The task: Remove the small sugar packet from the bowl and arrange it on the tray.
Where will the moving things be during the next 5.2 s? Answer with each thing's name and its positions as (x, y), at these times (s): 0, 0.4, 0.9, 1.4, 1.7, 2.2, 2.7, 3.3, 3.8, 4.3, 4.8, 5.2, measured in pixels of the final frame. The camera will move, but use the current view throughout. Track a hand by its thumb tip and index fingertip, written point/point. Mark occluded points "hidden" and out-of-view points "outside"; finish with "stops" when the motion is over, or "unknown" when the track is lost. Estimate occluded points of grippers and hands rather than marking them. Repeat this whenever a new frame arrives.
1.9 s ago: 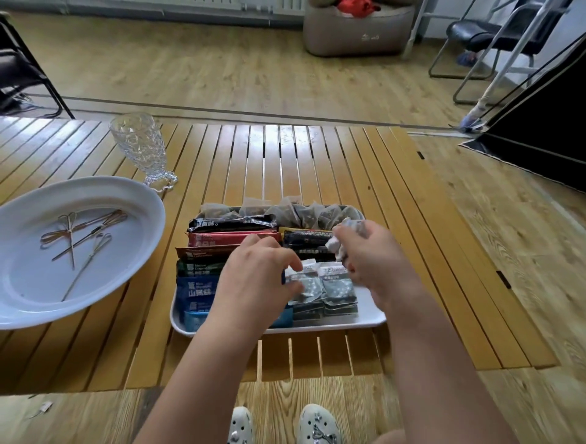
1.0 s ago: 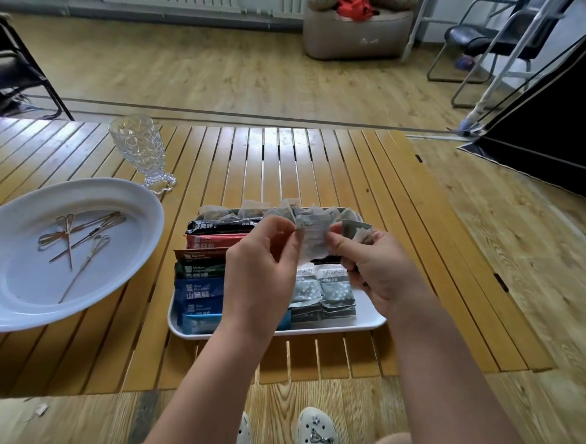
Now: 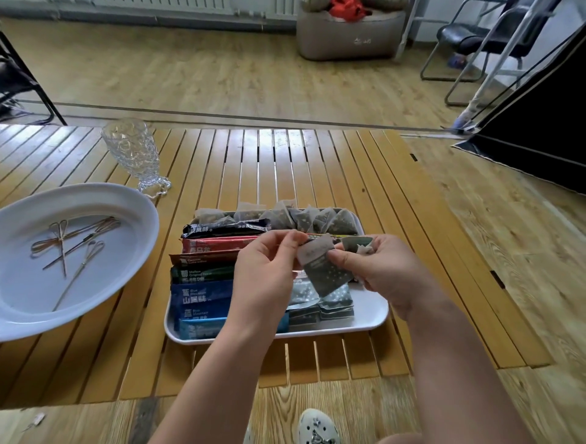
small grey-green sugar packet: (323, 265) (329, 280) (331, 287) (331, 287) (331, 287) (331, 287) (334, 280) (330, 283) (332, 291) stops
small grey-green sugar packet: (355, 244) (353, 263) (323, 235) (309, 231) (321, 250) (302, 276) (303, 283) (302, 284) (299, 288) stops
small grey-green sugar packet: hidden hidden (356, 241) (359, 243) (366, 236) (336, 256) (370, 269) (357, 275) (349, 246) (305, 243) (310, 259) (308, 269)
left hand: (295, 232)/(308, 235) (257, 218)/(274, 220) (324, 249)/(321, 248) (295, 233)/(298, 234) (315, 255)/(316, 256) (291, 270)/(290, 274) (312, 287)/(308, 253) (307, 285)/(293, 265) (306, 238)/(302, 240) (298, 229)/(306, 239) (300, 237)/(309, 243) (299, 265)/(298, 279)
right hand: (326, 254)/(330, 261) (330, 266)/(344, 270) (323, 238)/(316, 237) (323, 243)/(324, 244) (331, 231)/(327, 234) (311, 267)/(313, 249) (351, 274)/(354, 281) (327, 289)/(346, 286) (341, 238)/(318, 226) (307, 245)/(304, 252) (307, 262)/(308, 269) (312, 261)/(311, 267)

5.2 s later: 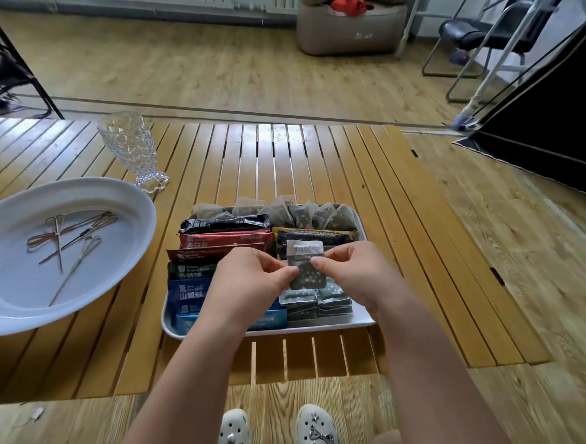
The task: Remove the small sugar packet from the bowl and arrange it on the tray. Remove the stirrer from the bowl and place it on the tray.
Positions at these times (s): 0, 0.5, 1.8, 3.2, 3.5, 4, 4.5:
small grey-green sugar packet: (306, 265) (328, 280) (324, 274) stops
bunch of copper stirrers: (70, 240) (70, 240) (68, 228) (104, 213) (83, 175) (235, 180) (337, 224)
left hand: (297, 261)/(296, 274) (258, 235)/(256, 247) (53, 237)/(50, 245) (51, 222)/(46, 218) (34, 195)/(37, 162) (230, 167)/(230, 157) (379, 217)/(357, 191)
right hand: (311, 256)/(309, 263) (327, 275)/(341, 275) (99, 253)/(96, 245) (78, 204)/(80, 207) (64, 183)/(70, 176) (235, 201)/(235, 191) (335, 256)/(330, 237)

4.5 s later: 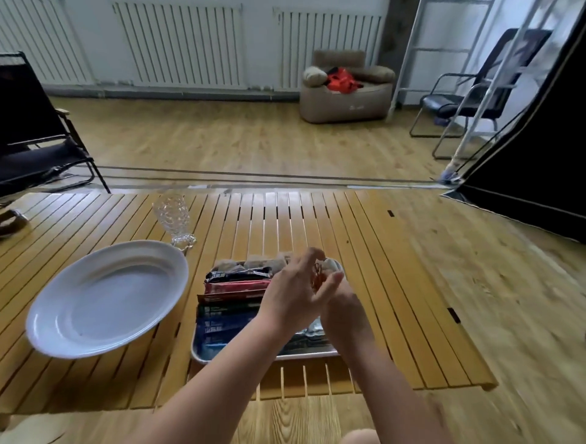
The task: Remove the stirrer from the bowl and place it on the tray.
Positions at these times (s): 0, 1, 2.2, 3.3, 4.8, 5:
bunch of copper stirrers: (319, 275) (328, 299) (326, 279) stops
white rectangular tray of packets: (267, 311) (267, 311) (276, 286) (275, 273) stops
clear patterned glass: (175, 221) (175, 221) (175, 221) (175, 221) (357, 220) (354, 225)
left hand: (339, 271)/(328, 253) (320, 246)/(312, 252) (205, 321)/(198, 307) (176, 227)/(156, 206) (361, 226)/(351, 204) (358, 230)/(349, 209)
right hand: (318, 298)/(314, 284) (331, 316)/(332, 316) (348, 312)/(353, 296) (182, 234)/(197, 212) (352, 236)/(361, 214) (349, 239)/(358, 219)

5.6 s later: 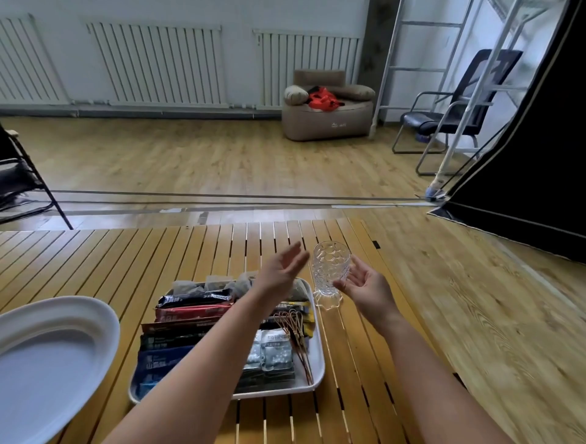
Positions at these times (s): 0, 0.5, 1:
left hand: (312, 259)/(302, 242) (122, 386)/(124, 355) (65, 432)/(86, 377)
right hand: (329, 286)/(353, 255) (363, 309)/(361, 293) (370, 348)/(365, 333)

